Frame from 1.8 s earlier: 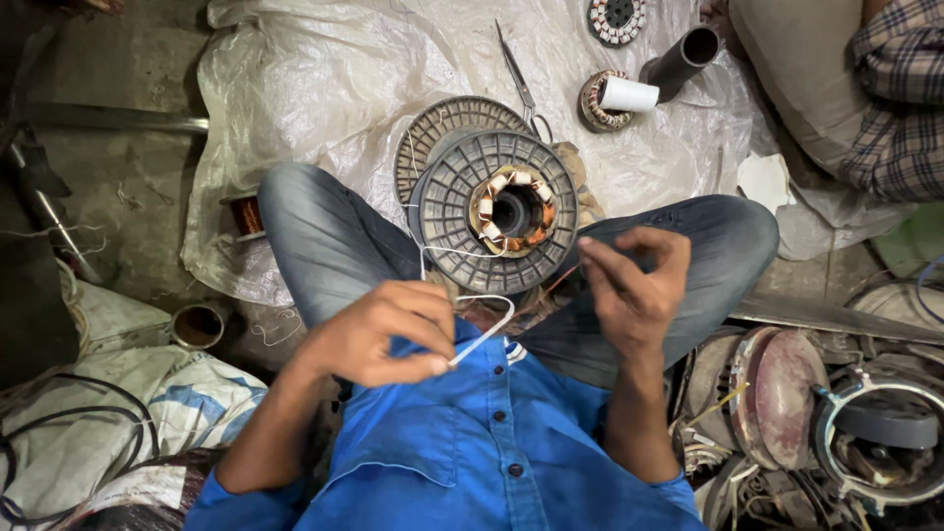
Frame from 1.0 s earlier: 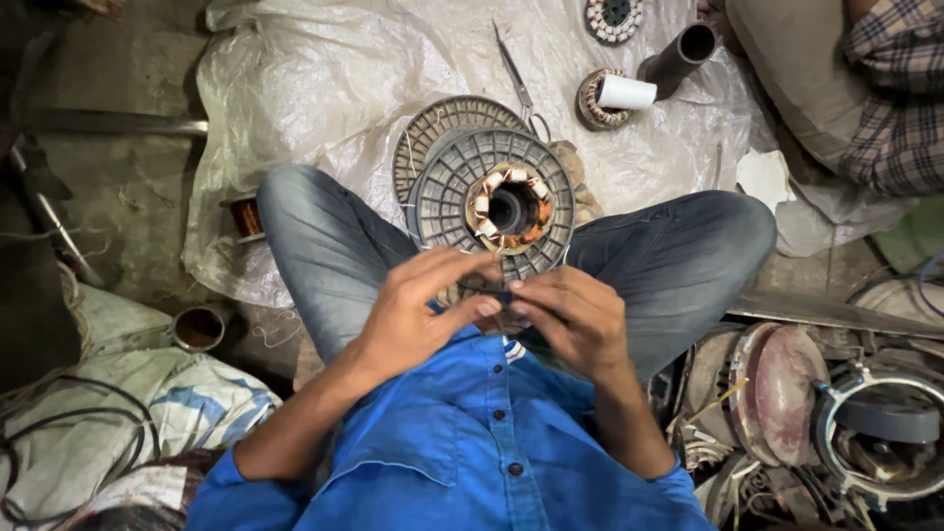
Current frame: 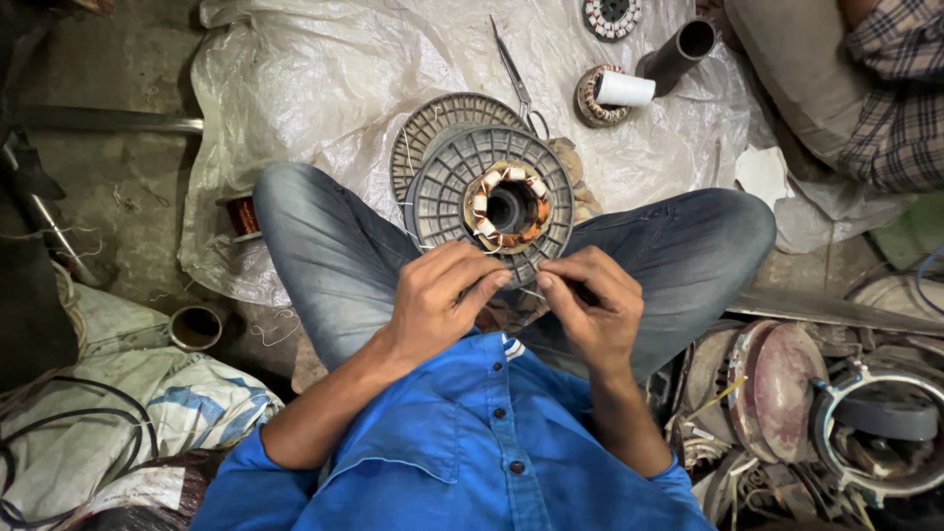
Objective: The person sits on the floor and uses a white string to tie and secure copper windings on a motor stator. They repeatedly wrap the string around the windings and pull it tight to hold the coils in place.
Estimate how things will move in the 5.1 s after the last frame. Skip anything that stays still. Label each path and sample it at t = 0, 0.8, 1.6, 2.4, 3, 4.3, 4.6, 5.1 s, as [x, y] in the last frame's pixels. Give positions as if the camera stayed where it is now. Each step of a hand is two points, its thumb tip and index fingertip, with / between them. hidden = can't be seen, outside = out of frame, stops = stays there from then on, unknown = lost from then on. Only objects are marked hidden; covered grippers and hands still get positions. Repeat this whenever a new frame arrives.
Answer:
white string: [525, 289] [491, 257] [499, 248] [487, 270] [550, 249] [503, 251] [568, 236] [554, 240]
left hand: [507, 277]/[498, 264] [487, 260]/[494, 211] [496, 273]/[489, 262] [503, 313]/[508, 319] [481, 274]/[504, 275] [492, 285]/[510, 283] [490, 286]/[508, 283] [491, 287]/[507, 294]
right hand: [543, 272]/[549, 261] [556, 235]/[557, 233] [525, 248]/[536, 219] [523, 323]/[525, 311] [747, 199]/[800, 180] [524, 267]/[538, 255] [778, 192]/[796, 200] [649, 232]/[655, 235]

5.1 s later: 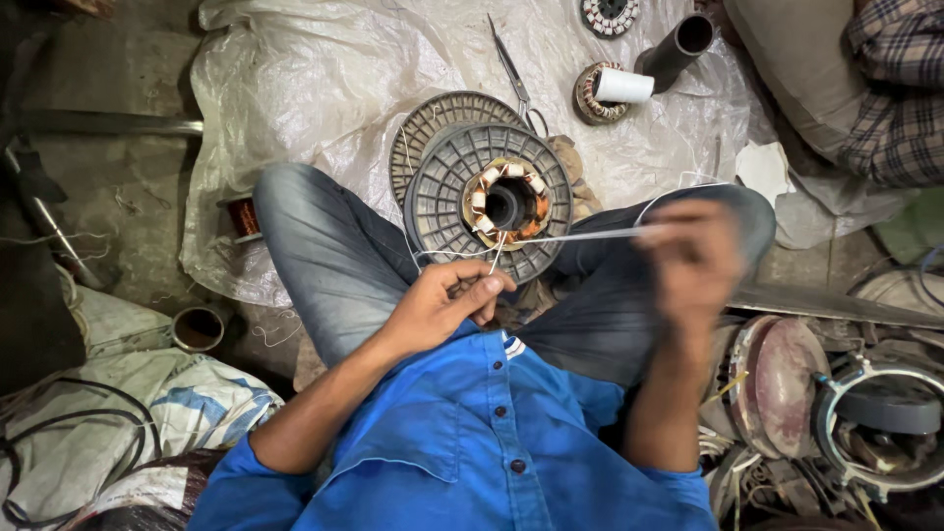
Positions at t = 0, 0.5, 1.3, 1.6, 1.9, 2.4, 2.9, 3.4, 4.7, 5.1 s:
white string: [561, 237] [521, 248] [576, 233] [545, 239] [574, 231] [572, 228] [536, 244] [512, 250] [526, 205] [521, 210]
left hand: [498, 284]/[513, 291] [500, 287]/[513, 293] [500, 293]/[513, 292] [500, 293]/[512, 291] [500, 294]/[513, 293] [497, 297]/[509, 294] [502, 304]/[514, 300] [484, 270]/[514, 269] [496, 251]/[496, 227] [501, 242]/[492, 222]
right hand: [655, 229]/[661, 232] [550, 262]/[566, 244] [755, 191]/[755, 203] [558, 253]/[584, 220] [723, 187]/[736, 201] [666, 215]/[675, 219] [564, 251]/[579, 240] [537, 277]/[544, 256] [515, 248]/[524, 241] [515, 224]/[525, 216]

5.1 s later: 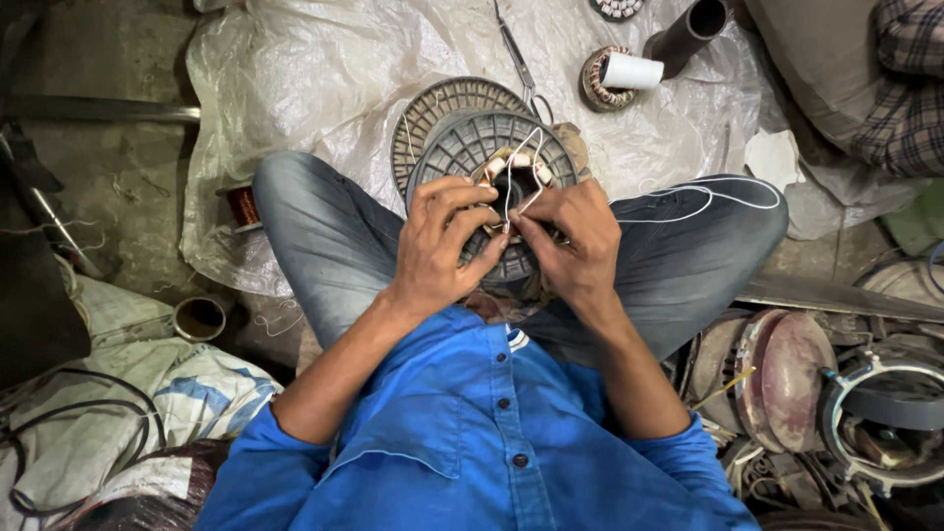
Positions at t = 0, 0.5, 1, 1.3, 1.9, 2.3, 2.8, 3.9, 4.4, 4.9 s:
white string: [524, 204] [522, 195] [518, 196] [523, 196] [532, 306] [511, 249] [487, 276] [492, 266] [505, 304] [525, 265]
left hand: [503, 237]/[494, 217] [503, 239]/[505, 219] [498, 239]/[506, 219] [499, 236]/[507, 215] [500, 235]/[505, 212] [504, 232]/[507, 212] [496, 240]/[511, 217] [479, 236]/[505, 219] [490, 300]/[502, 284] [521, 327]/[521, 286]
right hand: [517, 218]/[528, 210] [512, 208]/[524, 202] [508, 206]/[521, 202] [520, 205]/[532, 198] [535, 288]/[548, 266] [501, 280]/[513, 265] [472, 334]/[473, 319] [477, 336]/[479, 319] [525, 334]/[525, 326] [533, 315]/[543, 300]

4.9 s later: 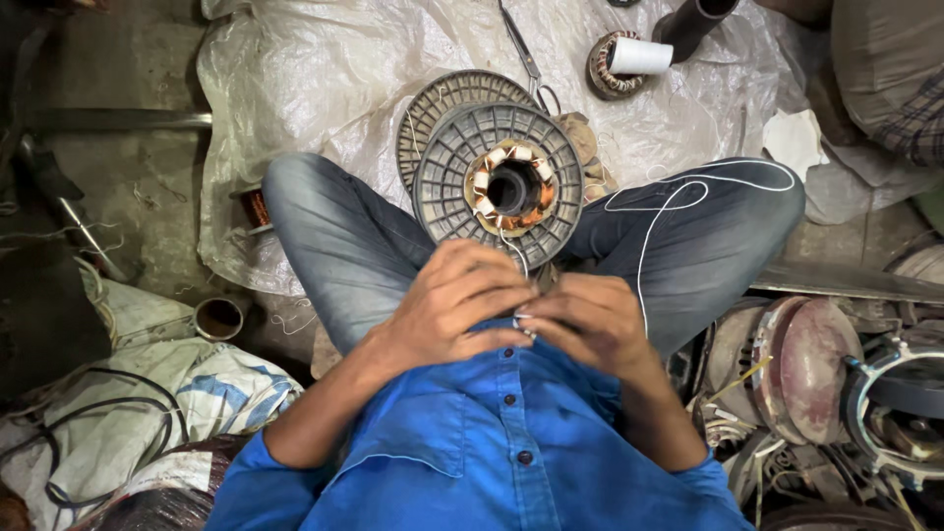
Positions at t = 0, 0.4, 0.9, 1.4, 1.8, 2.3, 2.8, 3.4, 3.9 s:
white string: [522, 268] [541, 238] [493, 268] [493, 249] [456, 216] [435, 221] [498, 269] [500, 249] [512, 220]
left hand: [518, 332]/[517, 291] [410, 251]/[410, 246] [438, 274]/[440, 271] [485, 314]/[479, 274] [293, 196]/[258, 170] [257, 197]/[266, 188] [468, 272]/[474, 260] [506, 295]/[509, 260] [484, 272]/[457, 214]
right hand: [531, 319]/[541, 304] [703, 218]/[714, 217] [543, 263]/[553, 254] [499, 305]/[508, 293] [538, 256]/[549, 246] [565, 239]/[574, 234] [530, 275]/[540, 262] [522, 285]/[531, 272] [544, 265]/[554, 255]

